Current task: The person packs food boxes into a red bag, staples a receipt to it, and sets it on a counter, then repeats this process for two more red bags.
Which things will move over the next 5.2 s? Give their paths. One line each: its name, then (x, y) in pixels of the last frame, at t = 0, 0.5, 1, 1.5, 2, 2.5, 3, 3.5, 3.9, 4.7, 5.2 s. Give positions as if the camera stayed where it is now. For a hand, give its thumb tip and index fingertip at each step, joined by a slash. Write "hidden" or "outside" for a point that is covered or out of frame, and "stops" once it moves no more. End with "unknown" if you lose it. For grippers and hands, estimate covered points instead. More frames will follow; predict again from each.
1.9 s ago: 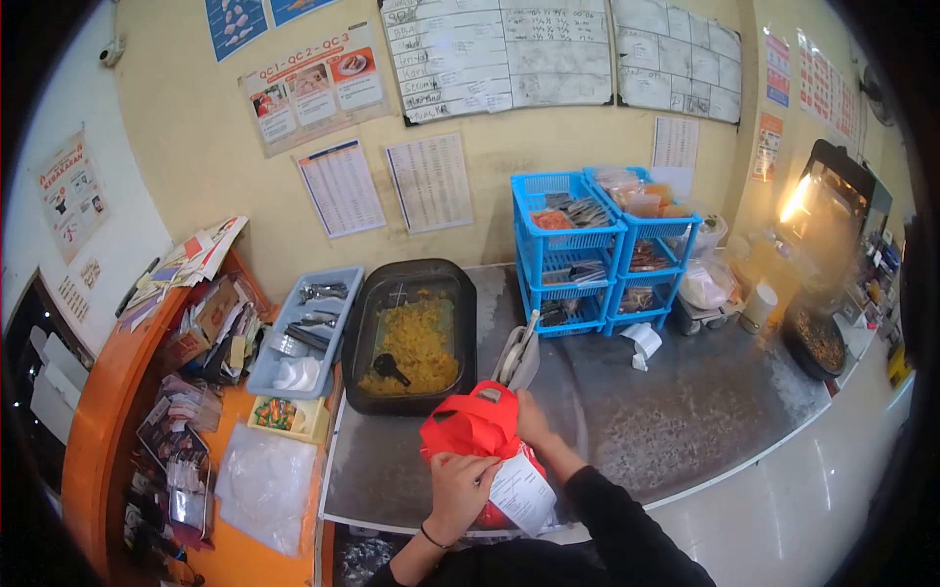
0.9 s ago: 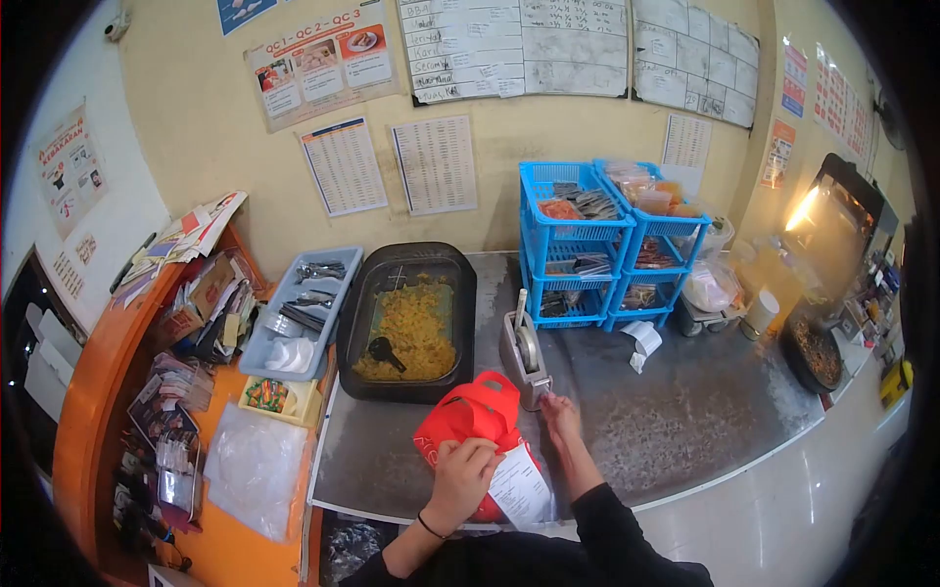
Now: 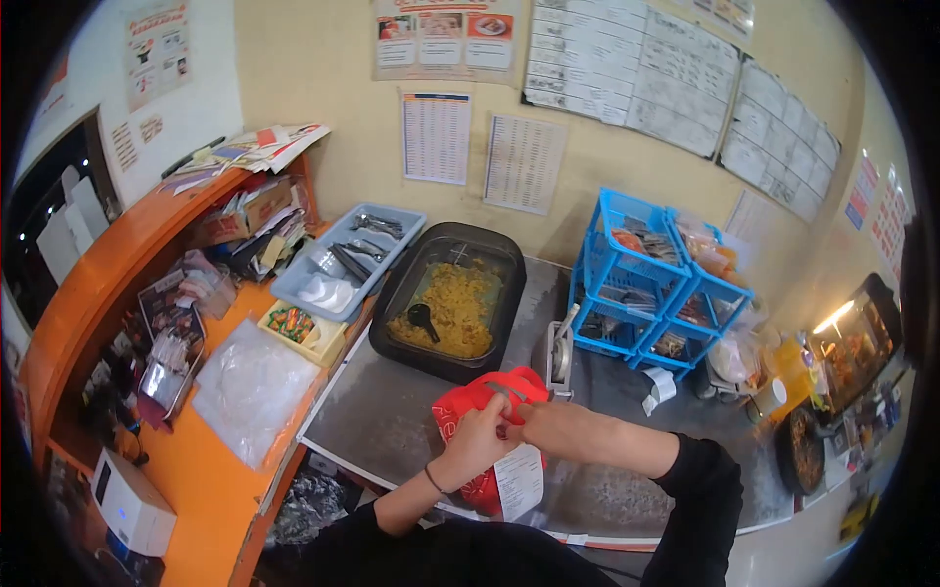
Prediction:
left hand: (523, 438)/(505, 417) (525, 441)/(512, 411) (518, 439)/(504, 411) (519, 449)/(510, 426) (516, 449)/(509, 431) (513, 454)/(507, 437) (524, 454)/(522, 441) (516, 441)/(513, 432) (514, 446)/(512, 437) stops
right hand: (534, 442)/(514, 436) (532, 431)/(520, 420) (530, 439)/(540, 435) (535, 450)/(524, 437) (539, 446)/(526, 440) (579, 385)/(582, 386) (564, 377)/(564, 384) (572, 416)/(574, 417) (539, 445)/(516, 438) (530, 445)/(540, 443) (534, 448)/(523, 432)

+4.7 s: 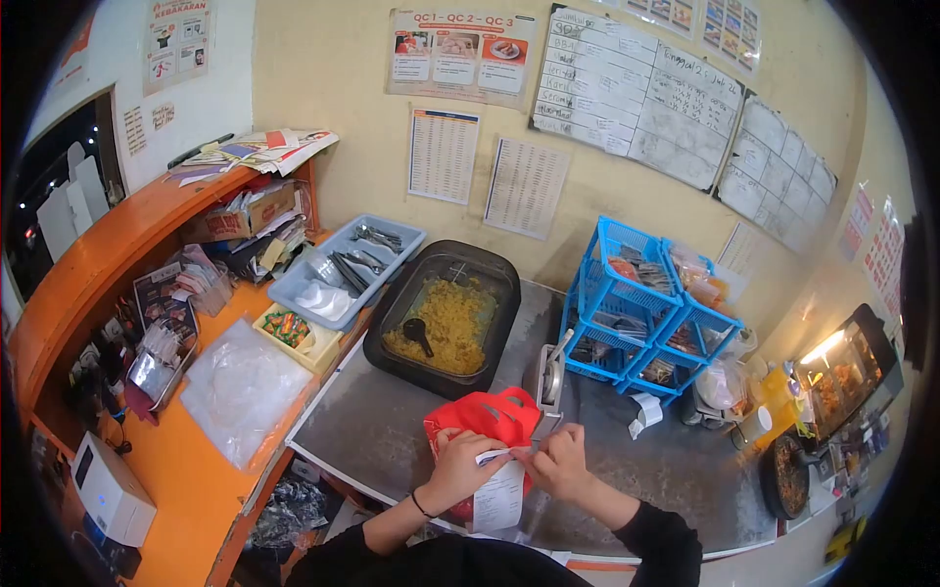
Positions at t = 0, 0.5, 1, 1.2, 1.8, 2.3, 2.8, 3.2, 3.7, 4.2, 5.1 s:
left hand: (506, 460)/(502, 450) (510, 463)/(505, 456) (510, 470)/(506, 456) (505, 479)/(499, 448) (499, 470)/(492, 455) (499, 462)/(496, 455) (500, 461)/(494, 455) (504, 465)/(500, 454) (503, 459)/(498, 452) (501, 462)/(496, 456) (461, 496)/(443, 475)
right hand: (521, 460)/(532, 458) (525, 463)/(516, 447) (523, 472)/(516, 458) (564, 409)/(567, 402) (561, 415)/(558, 423) (559, 446)/(563, 444) (527, 464)/(501, 453) (513, 454)/(506, 441) (514, 456)/(520, 435) (517, 463)/(507, 451) (583, 413)/(588, 407)

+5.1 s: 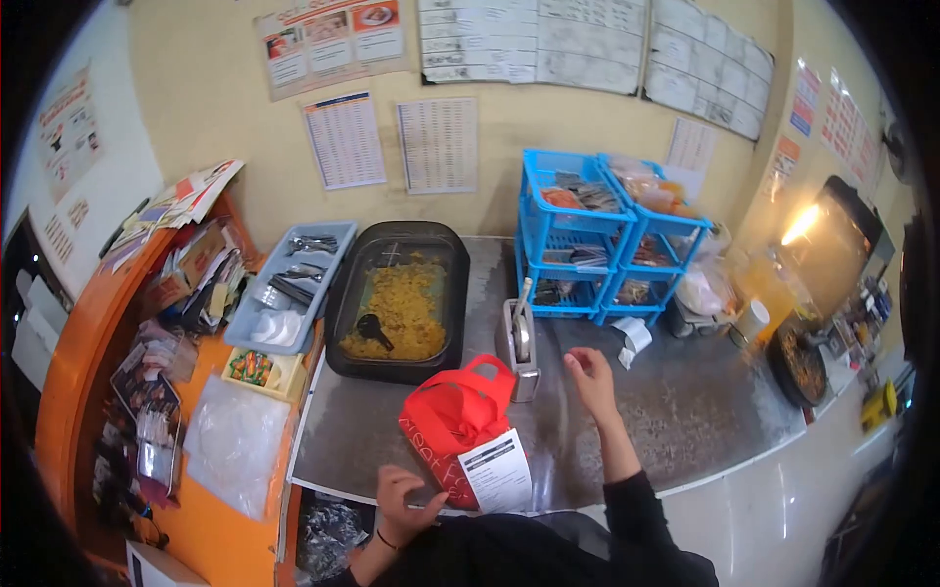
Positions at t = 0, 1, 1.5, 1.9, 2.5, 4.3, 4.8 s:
red bag with attached receipt: (460, 433) (458, 428) (462, 428) (462, 425) (462, 421) (469, 453) (381, 495)
left hand: (450, 494)/(423, 478) (493, 502)/(482, 516) (481, 504)/(473, 512) (481, 502)/(474, 507) (477, 504)/(468, 507) outside outside
right hand: (556, 368)/(562, 358) (544, 397)/(549, 398) (485, 520)/(485, 513) (480, 512)/(492, 508) (497, 500)/(511, 492) (458, 421)/(395, 371) (182, 458)/(163, 408)

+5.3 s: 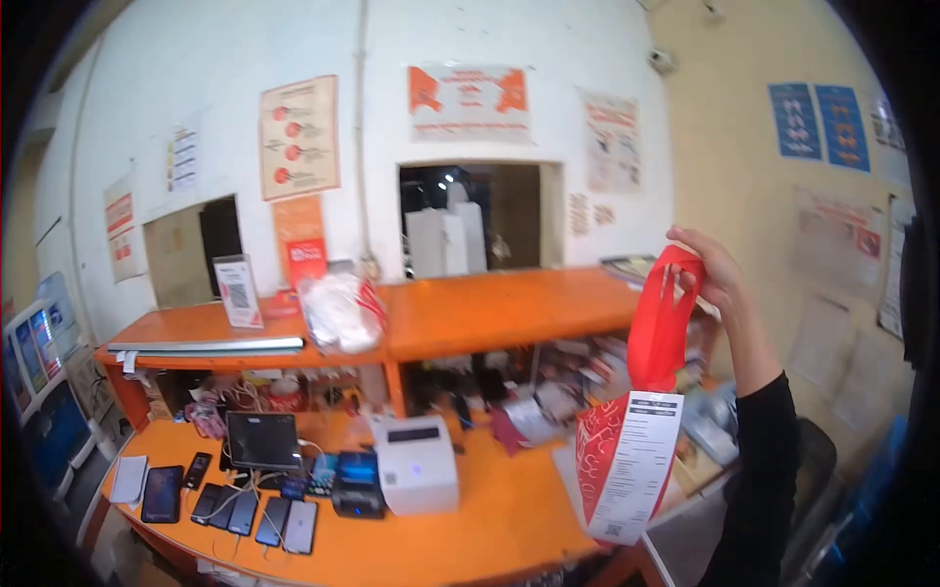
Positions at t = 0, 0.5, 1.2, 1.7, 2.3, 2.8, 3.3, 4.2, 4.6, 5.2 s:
red bag with attached receipt: (632, 437) (534, 265) (477, 258) stops
left hand: (460, 553)/(464, 554) (393, 383)/(396, 385) (377, 378)/(380, 381) outside (235, 520)/(224, 512) (284, 459)/(269, 445) outside/(564, 580) unknown
right hand: (678, 228)/(670, 235) (508, 124)/(513, 112) (477, 159)/(482, 144) (496, 156)/(508, 134) (290, 488)/(289, 483) outside unknown

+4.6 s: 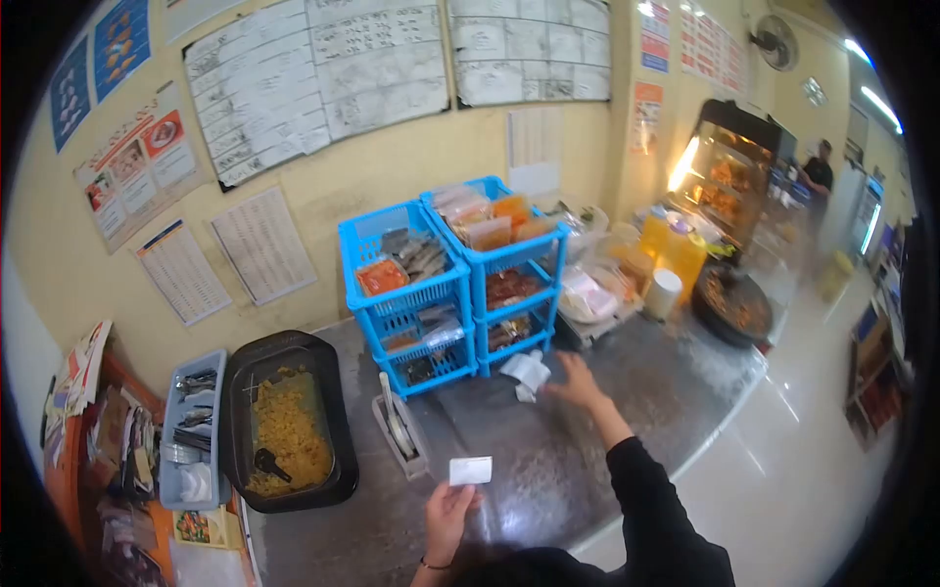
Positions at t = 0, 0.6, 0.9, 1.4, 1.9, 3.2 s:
small white label: (470, 471) (467, 446) (435, 444) (429, 485) outside hidden
curled white paper scrap: (526, 373) (531, 383) (514, 428) (450, 497) outside hidden
left hand: (469, 487)/(470, 481) (473, 472)/(462, 457) (466, 477)/(428, 461) (471, 493)/(419, 482) outside unknown
right hand: (542, 392)/(553, 356) (525, 385)/(527, 378) (510, 414)/(502, 408) (448, 465)/(418, 481) outside unknown

